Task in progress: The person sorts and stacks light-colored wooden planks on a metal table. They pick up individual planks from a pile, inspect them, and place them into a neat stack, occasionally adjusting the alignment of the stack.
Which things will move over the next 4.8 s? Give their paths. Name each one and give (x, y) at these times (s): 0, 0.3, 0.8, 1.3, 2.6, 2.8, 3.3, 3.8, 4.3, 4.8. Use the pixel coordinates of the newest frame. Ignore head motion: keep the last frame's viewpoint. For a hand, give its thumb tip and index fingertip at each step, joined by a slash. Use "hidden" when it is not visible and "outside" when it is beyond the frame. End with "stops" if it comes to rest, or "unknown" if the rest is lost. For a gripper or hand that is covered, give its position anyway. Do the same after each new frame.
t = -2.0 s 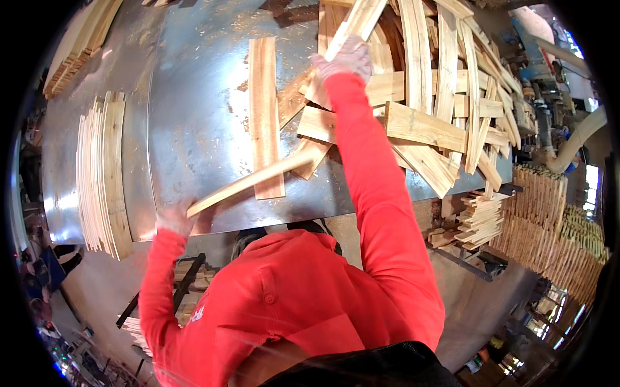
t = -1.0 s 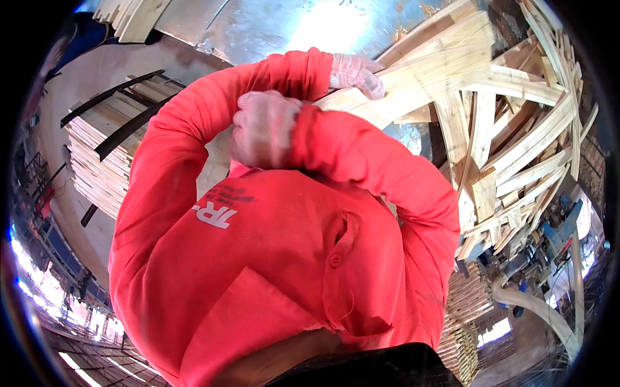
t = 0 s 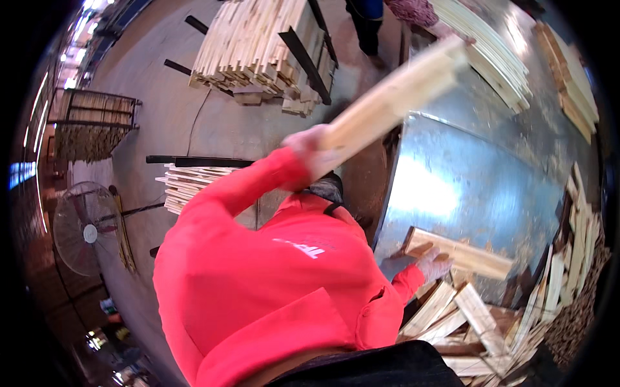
bundle of light wooden planks: (387, 104) (235, 35) (302, 21) hidden hidden hidden hidden hidden hidden hidden
wide light wooden planks with orange grain: (460, 254) (468, 253) (455, 271) (445, 228) (482, 237) (479, 258) (482, 287) (467, 276) (484, 230) (486, 214)
left hand: (341, 152)/(334, 134) (242, 52)/(232, 54) (298, 32)/(289, 31) (397, 107)/(393, 132) (394, 209)/(410, 202) (398, 208)/(418, 204) (398, 214)/(426, 205) (388, 257)/(400, 255) (470, 221)/(479, 211) (507, 193)/(500, 195)
right hand: (437, 245)/(453, 258) (444, 227)/(455, 252) (435, 222)/(446, 246) (412, 229)/(425, 229) (474, 240)/(487, 253) (496, 282)/(509, 273) (489, 340)/(517, 301) (498, 323)/(513, 287) (453, 246)/(461, 244) (450, 235)/(466, 231)

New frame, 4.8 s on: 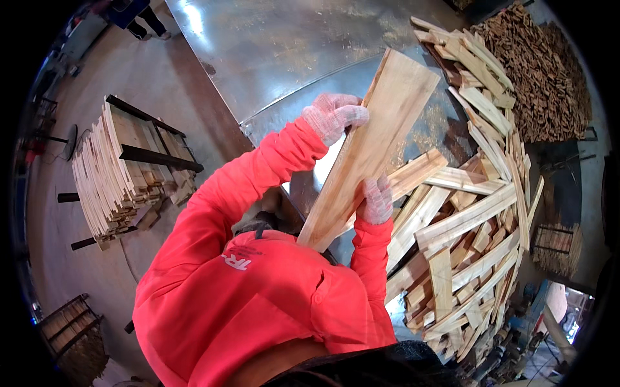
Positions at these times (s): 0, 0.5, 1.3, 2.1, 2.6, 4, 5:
wide light wooden planks with orange grain: (370, 143) (260, 70) (108, 153) hidden hidden hidden hidden
bundle of knotty wooden planks: (407, 176) (407, 176) (401, 184) (343, 171) (352, 191) (340, 205) (353, 185)
pale wooden plank: (467, 218) (467, 218) (467, 218) (454, 215) (428, 213) hidden hidden
long pale wooden plank: hidden hidden (449, 171) (449, 171) (449, 171) (449, 171) (433, 155)
left hand: (364, 115)/(364, 121) (243, 179)/(237, 173) (113, 150)/(110, 151) (347, 190)/(340, 179) (356, 204)/(354, 200) (321, 221)/(326, 217) (346, 198)/(335, 183)
right hand: (363, 183)/(372, 168) (323, 115)/(327, 115) (354, 182)/(387, 186) (425, 216)/(442, 233) (387, 238)/(417, 242) (400, 218)/(400, 193) (420, 147)/(420, 134)

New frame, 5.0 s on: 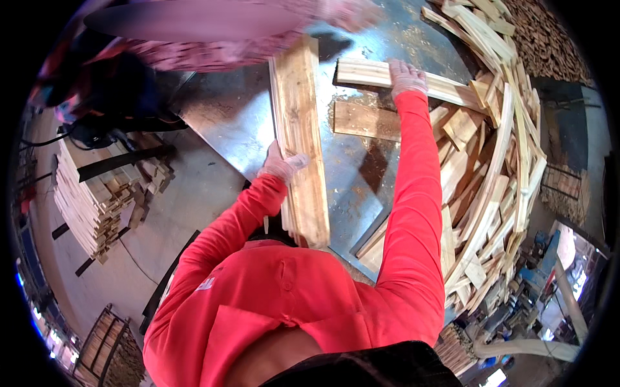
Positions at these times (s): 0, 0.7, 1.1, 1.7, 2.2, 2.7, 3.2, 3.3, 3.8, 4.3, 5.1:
bundle of knotty wooden planks: (300, 140) (251, 134) (255, 111) (201, 107) (255, 62) (425, 177) (425, 177) (425, 177) (425, 177) hidden hidden
long pale wooden plank: (409, 79) (287, 124) hidden hidden hidden hidden hidden hidden hidden hidden hidden
tan knotty wooden plank: (373, 121) (373, 121) (373, 121) (373, 121) (373, 120) (361, 151) stops
bundle of pale wooden planks: hidden hidden hidden hidden hidden hidden (430, 226) (401, 246) (349, 216) (351, 194) (322, 187)
wide pale wooden plank: hidden hidden hidden hidden hidden (430, 223) (430, 223) (430, 223) (418, 206) (371, 179) hidden
left hand: (302, 155)/(288, 139) (256, 131)/(227, 98) (240, 161)/(220, 116) (214, 99)/(209, 99) (207, 118)/(187, 80) (281, 226)/(285, 212) (404, 279)/(408, 261) (402, 270)/(408, 249) (346, 229)/(348, 223) (342, 163)/(350, 167) (321, 187)/(314, 175)
right hand: (388, 71)/(385, 56) (269, 152)/(265, 148) (260, 139)/(274, 123) (236, 109)/(258, 100) (362, 128)/(358, 100) (411, 196)/(426, 189) (410, 283)/(424, 262) (423, 269)/(440, 252) (433, 253)/(459, 224) (366, 194)/(398, 161) (381, 213)/(418, 210)

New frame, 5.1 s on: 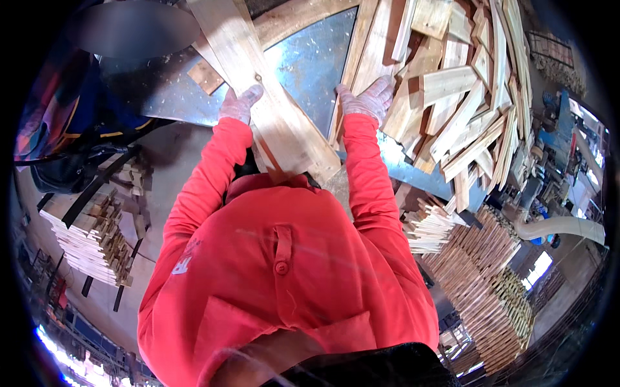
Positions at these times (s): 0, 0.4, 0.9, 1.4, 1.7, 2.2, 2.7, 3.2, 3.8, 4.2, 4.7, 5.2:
tan knotty wooden plank: (281, 24) (281, 24) (281, 24) (281, 24) (281, 24) (281, 24) (281, 24) (274, 21) (278, 82) (295, 62) (289, 46) (193, 28)
bundle of pale wooden planks: (262, 87) (268, 107) (270, 100) (268, 67) (268, 70) (249, 83) (208, 41) (174, 37) (169, 31) stops
narrow tan wooden plank: (354, 68) (354, 68) (357, 84) (304, 63) hidden hidden hidden hidden hidden hidden hidden hidden
pale wooden plank: hidden hidden hidden hidden hidden hidden hidden outside outside (386, 12) hidden hidden
left hand: (259, 88)/(251, 80) (256, 86)/(253, 83) (264, 84)/(266, 81) (279, 80)/(258, 51) (300, 70)/(243, 37) (222, 59)/(238, 48) (196, 55)/(173, 51) (179, 71)/(145, 56) (268, 126)/(270, 119) (281, 121)/(276, 117) (275, 108)/(259, 97) (186, 109)/(167, 103)
right hand: (343, 92)/(387, 77) (282, 94)/(303, 63) (336, 128)/(367, 112) (313, 125)/(308, 110) (277, 118)/(287, 99) (272, 101)/(249, 90) (195, 92)/(206, 60) (227, 77)/(212, 39) (295, 37)/(308, 15) (332, 47)/(362, 29) (365, 22)/(400, 10) (325, 50)/(353, 32)

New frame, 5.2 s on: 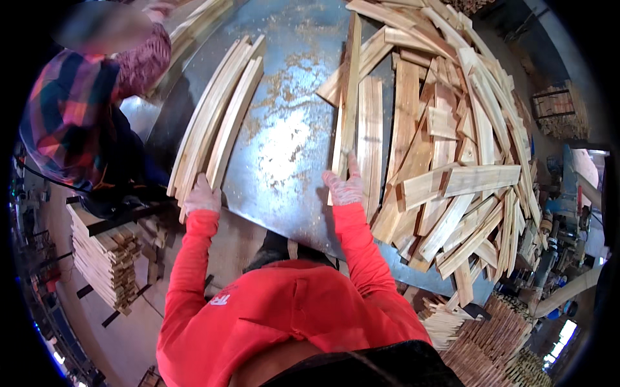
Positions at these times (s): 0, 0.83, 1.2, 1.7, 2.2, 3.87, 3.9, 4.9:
light wooden plank: (356, 66) (363, 68) (329, 92) hidden hidden hidden hidden hidden
bundle of light wooden planks: hidden hidden (434, 50) (471, 74) (319, 160) (314, 158) (308, 154) (278, 132)
streaked wooden plank: hidden hidden hidden hidden (404, 136) (388, 133) (365, 146) (320, 150)
left hand: (216, 190)/(202, 181) (238, 182)/(219, 153) (284, 174)/(285, 172) (295, 212)/(292, 203) (316, 211)/(313, 194) (309, 196)/(294, 183) (309, 194)/(292, 183) (261, 183)/(250, 174)
right hand: (326, 163)/(352, 145) (325, 103)/(365, 98) (303, 159)/(340, 130) (436, 68)/(448, 42) (329, 182)/(343, 150) (371, 121)/(382, 127) (357, 125)/(373, 134) (360, 156)/(372, 154)

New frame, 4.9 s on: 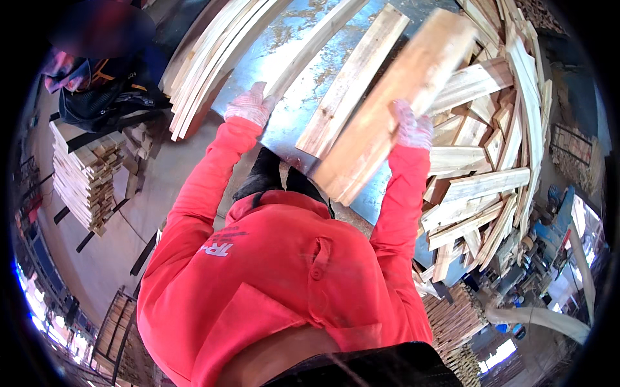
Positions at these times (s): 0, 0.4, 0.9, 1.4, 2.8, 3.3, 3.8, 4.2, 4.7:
bundle of pale wooden planks: (218, 53) (218, 53) (218, 53) (218, 53) (217, 10) (230, 2) stops
bundle of light wooden planks: (308, 48) (311, 51) (305, 46) (270, 34) hidden hidden hidden hidden hidden
streaked wooden plank: (353, 79) (351, 77) (331, 77) (340, 75) (248, 30) (159, 63) (75, 238) (69, 147) hidden
wide whitish wooden plank: (399, 106) (364, 73) (364, 73) (364, 73) (364, 73) (364, 73) (364, 73) (364, 73) (396, 85)
left hand: (274, 99)/(262, 87) (288, 122)/(270, 89) (278, 105)/(258, 75) (248, 100)/(229, 69) (191, 35)/(166, 19) (168, 72)/(163, 57) (103, 244)/(103, 248) (71, 161)/(73, 163) (139, 168)/(142, 156)
right hand: (397, 100)/(406, 103) (319, 75)/(354, 69) (321, 74)/(347, 70) (332, 88)/(342, 81) (237, 31)/(261, 31) (265, 62)/(247, 32) (260, 36)/(285, 16) (256, 77)/(267, 52) (382, 114)/(417, 100)

